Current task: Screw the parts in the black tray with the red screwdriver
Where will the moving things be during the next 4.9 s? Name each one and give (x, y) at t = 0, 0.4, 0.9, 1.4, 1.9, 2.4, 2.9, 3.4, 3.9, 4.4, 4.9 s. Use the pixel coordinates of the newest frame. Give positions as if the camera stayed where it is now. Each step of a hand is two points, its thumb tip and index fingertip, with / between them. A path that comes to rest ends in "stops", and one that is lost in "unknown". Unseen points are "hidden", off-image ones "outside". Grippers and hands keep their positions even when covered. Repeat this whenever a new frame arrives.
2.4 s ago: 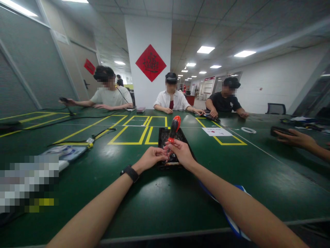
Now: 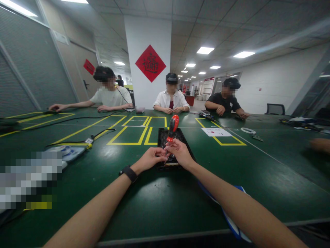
red and black screwdriver: (171, 135) (172, 135) (169, 135) (172, 135) (170, 135) (170, 137) (169, 137) (170, 136) (172, 137) (173, 136) (182, 138)
left hand: (168, 159)/(167, 159) (168, 158)/(167, 158) (167, 157)/(168, 160) (167, 158)/(167, 158) (168, 160)/(164, 159) (168, 160)/(166, 158) (168, 158)/(168, 159) (167, 158)/(168, 160) (168, 160)/(166, 159) (167, 157)/(167, 156) (160, 143)/(161, 144)

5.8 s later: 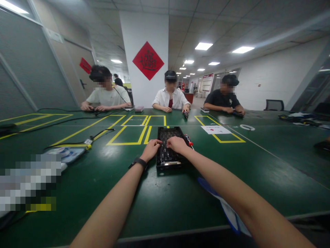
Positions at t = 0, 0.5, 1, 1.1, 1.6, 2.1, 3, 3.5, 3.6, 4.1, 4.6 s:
right hand: (168, 147)/(168, 146) (173, 150)/(174, 149) (177, 158)/(175, 158) (176, 158)/(175, 159) (176, 159)/(175, 159) (178, 161)/(174, 159) stops

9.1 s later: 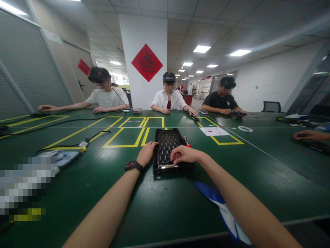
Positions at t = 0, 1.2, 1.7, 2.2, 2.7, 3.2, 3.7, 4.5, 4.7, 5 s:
red and black screwdriver: (187, 143) (187, 142) (188, 139) (183, 133) (177, 133) stops
left hand: (153, 148)/(160, 143) (153, 146)/(155, 139) (157, 147)/(156, 142) (155, 145)/(155, 142) (175, 154)/(172, 153) (175, 155)/(173, 153) (175, 155)/(172, 154) stops
right hand: (175, 165)/(172, 161) (184, 139)/(186, 140) (188, 140)/(188, 145) (178, 136)/(176, 141) (174, 140)/(174, 144) (174, 140)/(172, 141) stops

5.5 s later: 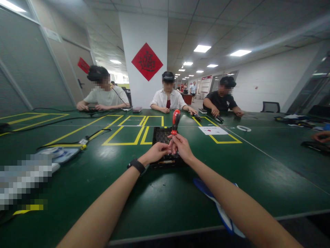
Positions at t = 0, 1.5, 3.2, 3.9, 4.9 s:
red and black screwdriver: (174, 130) (171, 131) hidden (182, 138) (185, 137)
left hand: (173, 152)/(173, 154) (173, 153)/(172, 153) (157, 142)/(160, 136) (154, 144)/(154, 140) (164, 147)/(163, 146)

